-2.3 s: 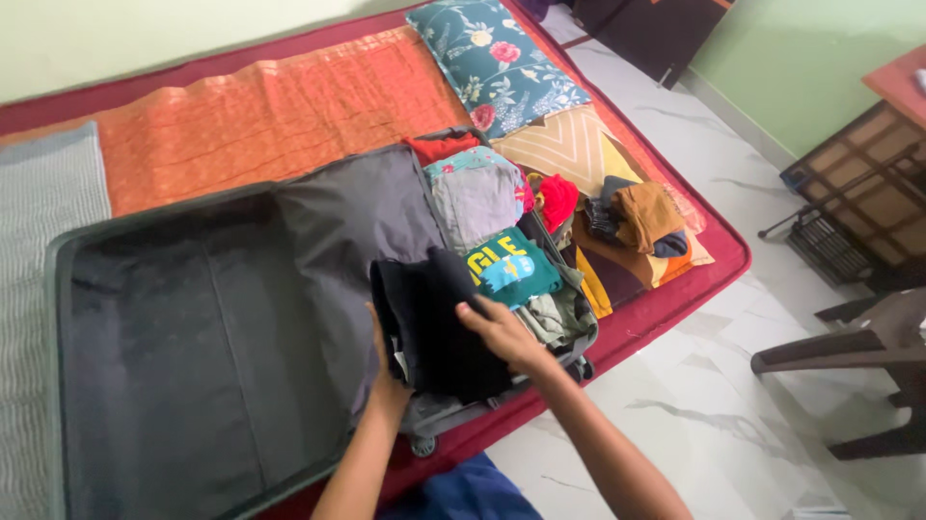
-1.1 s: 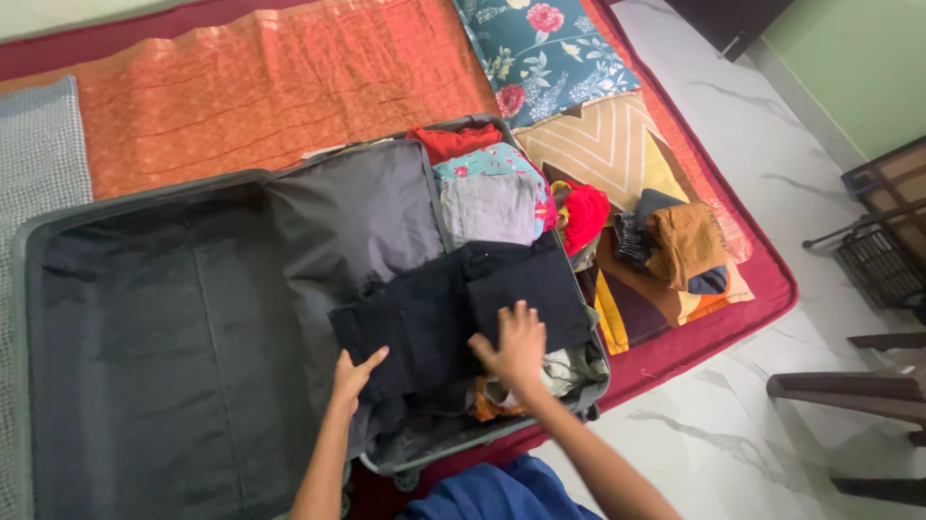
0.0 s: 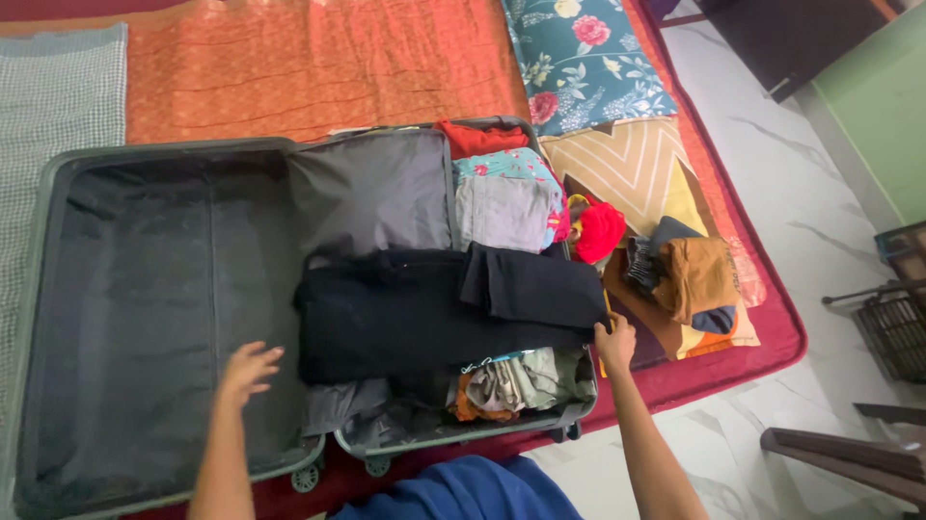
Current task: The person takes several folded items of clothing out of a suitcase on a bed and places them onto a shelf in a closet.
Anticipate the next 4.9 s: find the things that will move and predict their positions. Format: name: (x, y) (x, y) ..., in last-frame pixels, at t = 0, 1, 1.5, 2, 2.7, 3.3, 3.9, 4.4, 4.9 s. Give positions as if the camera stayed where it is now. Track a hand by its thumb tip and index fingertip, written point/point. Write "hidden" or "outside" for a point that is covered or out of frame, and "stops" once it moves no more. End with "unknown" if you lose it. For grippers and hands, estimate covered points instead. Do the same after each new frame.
black trousers: (449, 313) (420, 320) (418, 308) (421, 318) stops
left hand: (282, 347)/(262, 338) (524, 281)/(510, 275) (346, 289)/(341, 281) (375, 341)/(347, 339) (379, 345)/(345, 337) (375, 341)/(344, 338) (378, 341)/(347, 336) (381, 340)/(350, 334) (376, 337)/(358, 350)
right hand: (594, 315)/(609, 304) (478, 354)/(481, 330) (518, 323)/(523, 299) (437, 316)/(445, 313) (478, 246)/(481, 241) (413, 277)/(414, 267) (420, 272)/(423, 266) (420, 276)/(422, 272) (596, 278)/(601, 270)

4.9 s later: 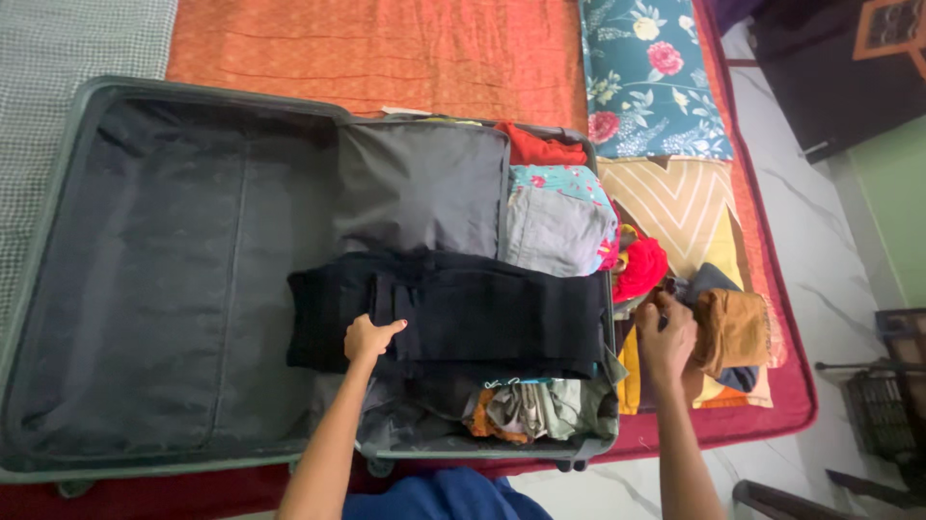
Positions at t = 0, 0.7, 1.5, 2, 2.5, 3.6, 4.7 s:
black trousers: (449, 313) (435, 317) (429, 308) (445, 318) (448, 319) (381, 294) (226, 423)
left hand: (403, 322)/(379, 332) (346, 311)/(338, 306) (341, 263)/(344, 252) (340, 322)/(336, 315) (351, 327)/(343, 319) (437, 346)/(414, 339) (172, 499)/(221, 443)
right hand: (646, 305)/(652, 299) (494, 362)/(499, 335) (523, 371)/(527, 326) (574, 379)/(590, 348) (569, 366)/(560, 336) (373, 287)/(367, 283) (289, 413)/(296, 391)

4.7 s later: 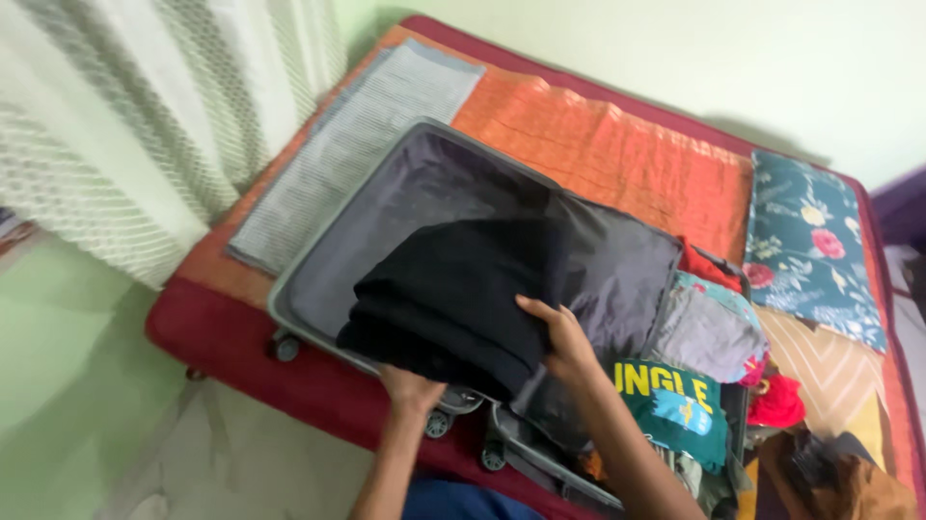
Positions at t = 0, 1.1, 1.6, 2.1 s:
black trousers: (456, 300) outside outside hidden
left hand: (384, 341)/(428, 320) outside unknown
right hand: (521, 300)/(517, 296) (204, 515)/(232, 464) outside unknown

